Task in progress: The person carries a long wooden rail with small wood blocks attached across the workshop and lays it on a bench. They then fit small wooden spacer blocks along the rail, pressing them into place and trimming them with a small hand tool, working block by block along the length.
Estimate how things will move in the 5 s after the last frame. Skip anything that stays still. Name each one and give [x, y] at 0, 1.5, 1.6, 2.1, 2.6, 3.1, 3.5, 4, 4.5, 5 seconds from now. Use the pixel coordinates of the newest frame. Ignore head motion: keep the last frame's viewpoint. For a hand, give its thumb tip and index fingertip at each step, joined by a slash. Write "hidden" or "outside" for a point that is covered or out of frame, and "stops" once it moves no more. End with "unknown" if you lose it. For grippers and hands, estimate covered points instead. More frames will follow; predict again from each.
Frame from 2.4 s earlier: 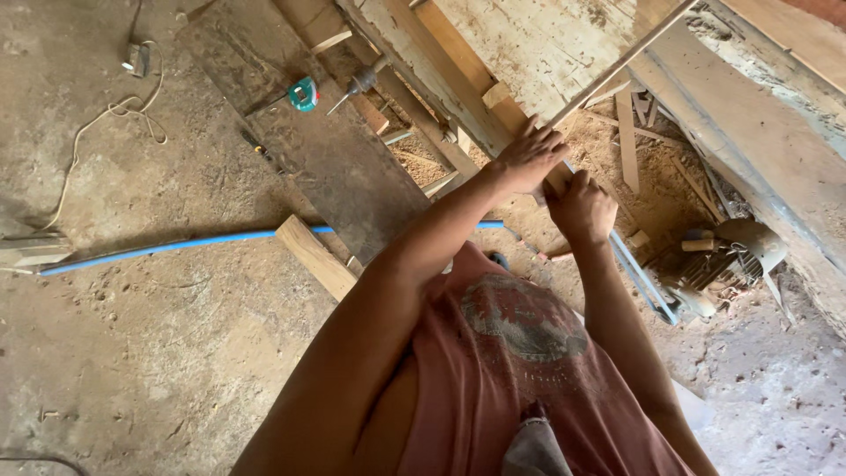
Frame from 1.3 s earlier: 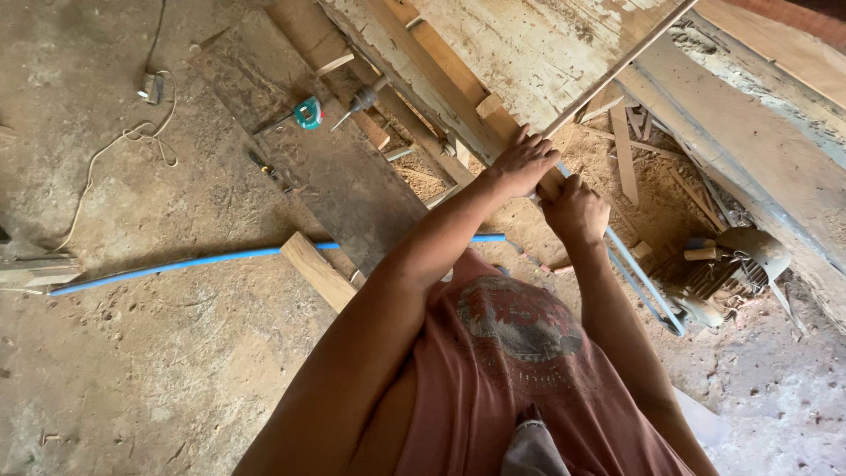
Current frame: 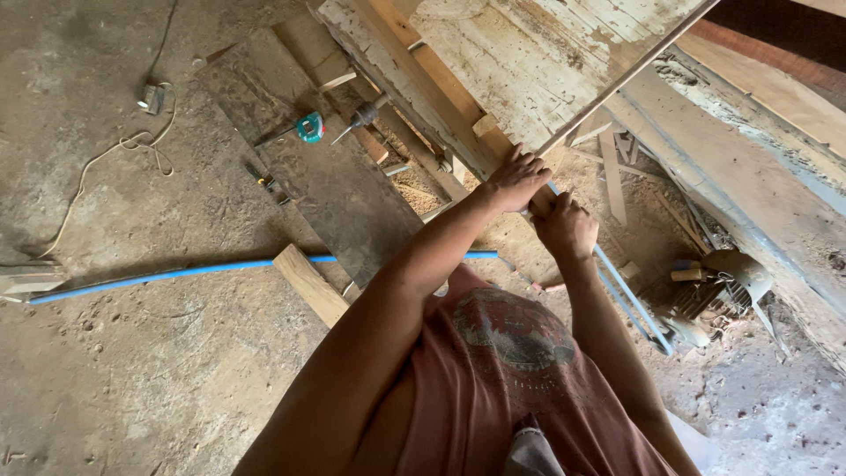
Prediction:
left hand: [529, 179]/[547, 170] [527, 176]/[544, 169] [526, 175]/[544, 169] [524, 176]/[545, 167] [523, 177]/[546, 166] [522, 180]/[542, 169] [521, 177]/[541, 168] [515, 185]/[537, 171] [499, 174]/[522, 161] [502, 166]/[525, 155]
right hand: [532, 215]/[561, 205] [529, 213]/[558, 203] [529, 213]/[559, 204] [529, 212]/[559, 203] [530, 212]/[559, 205] [526, 215]/[555, 207] [526, 211]/[554, 204] [524, 211]/[551, 203] [507, 195]/[531, 190] [505, 193]/[533, 183]

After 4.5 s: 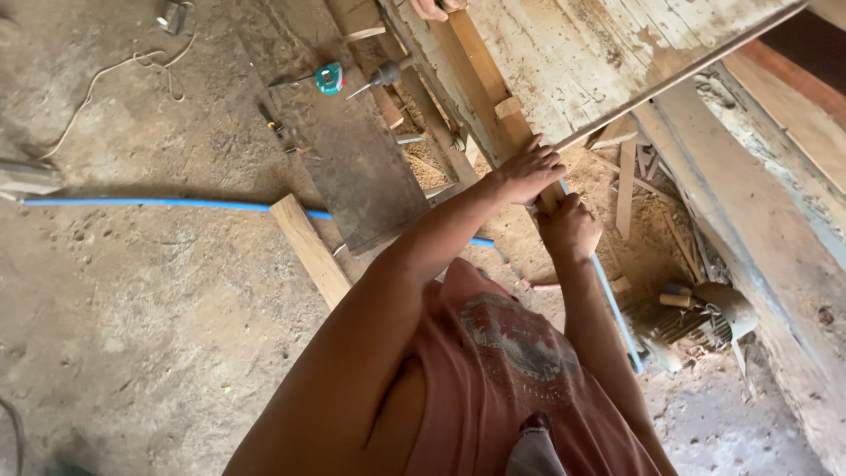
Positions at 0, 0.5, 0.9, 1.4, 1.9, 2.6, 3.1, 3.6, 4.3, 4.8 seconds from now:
long wooden rail with blocks: [494, 93] [500, 100] [495, 96] [507, 96] [522, 104] [521, 100] [512, 90] [535, 157] [572, 247] [552, 210]
left hand: [535, 180]/[564, 171] [541, 172]/[569, 164] [536, 170]/[561, 165] [548, 179]/[574, 169] [576, 194]/[593, 177] [568, 194]/[588, 177] [571, 214]/[594, 196] [511, 158]/[496, 142] [519, 149]/[546, 147] [541, 163]/[554, 161]
right hand: [539, 204]/[566, 203] [536, 201]/[569, 196] [530, 198]/[562, 193] [541, 199]/[581, 206] [570, 220]/[604, 220] [569, 217]/[602, 222] [576, 230]/[607, 240] [612, 328]/[643, 334] [661, 453]/[696, 465] [544, 267]/[607, 233]

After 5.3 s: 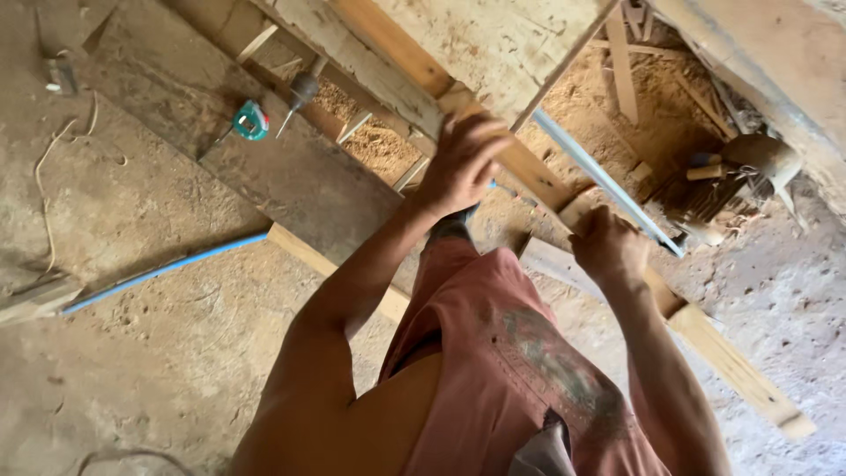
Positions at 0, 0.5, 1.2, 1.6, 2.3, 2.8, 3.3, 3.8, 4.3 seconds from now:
long wooden rail with blocks: [509, 156] [534, 201] [515, 264] [610, 376] [702, 416] outside outside outside outside
tape-covered small wooden block: [457, 100] [536, 201] [567, 327] [630, 397] [731, 450] outside outside outside outside
left hand: [498, 159]/[504, 138] [438, 135]/[470, 163] [437, 175]/[484, 191] [508, 240]/[536, 258] [602, 307]/[645, 326] [778, 364]/[791, 382] outside outside outside
right hand: [575, 232]/[594, 224] [644, 343]/[675, 344] [685, 452]/[685, 466] outside outside outside outside outside outside

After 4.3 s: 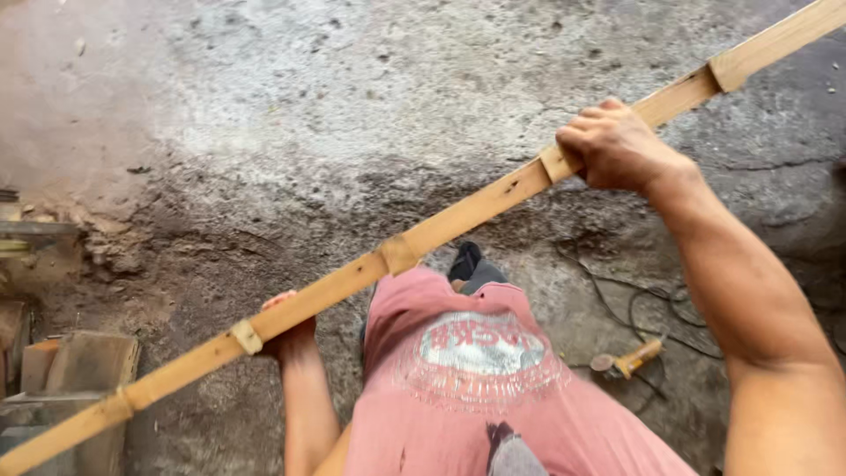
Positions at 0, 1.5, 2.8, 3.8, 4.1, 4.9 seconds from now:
long wooden rail with blocks: [416, 241] outside outside outside outside outside
tape-covered small wooden block: [397, 253] outside outside outside outside outside
left hand: [247, 303]/[267, 288] outside outside outside outside outside
right hand: [581, 146]/[582, 140] outside outside outside outside outside

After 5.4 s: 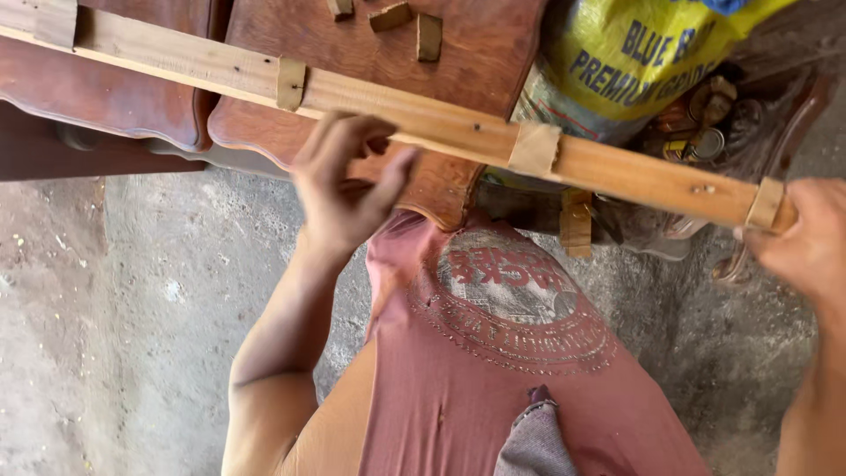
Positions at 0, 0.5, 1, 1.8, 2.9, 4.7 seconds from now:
long wooden rail with blocks: [416, 122] [408, 91] [370, 115] [408, 115] [621, 159] [621, 159]
tape-covered small wooden block: [534, 148] [584, 113] [556, 136] [585, 135] [551, 133] hidden
left hand: [409, 146]/[387, 133] [390, 156]/[363, 103] [253, 117]/[198, 55] [220, 39]/[243, 45] [543, 167]/[549, 132] [449, 239]/[416, 230]
right hand: [744, 233]/[780, 226] [744, 205]/[793, 170] [578, 206]/[627, 148] [561, 154]/[589, 125] [760, 214]/[793, 192] [579, 360]/[588, 353]

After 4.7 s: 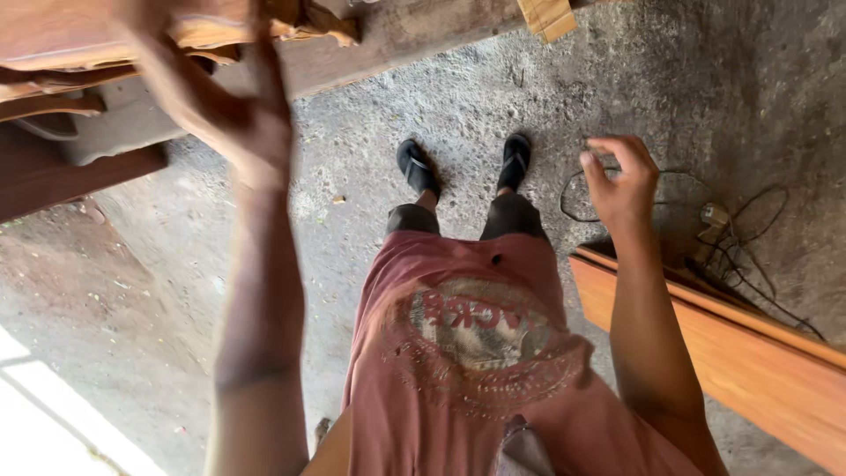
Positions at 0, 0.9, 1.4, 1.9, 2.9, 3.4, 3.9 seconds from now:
small wooden board with putty: [546, 16] outside hidden hidden hidden hidden outside
thin metal blade tool: hidden outside [569, 92] [565, 171] [462, 182] hidden hidden
left hand: [305, 60]/[208, 51] [528, 45]/outside unknown
right hand: [585, 151]/[593, 137] outside unknown

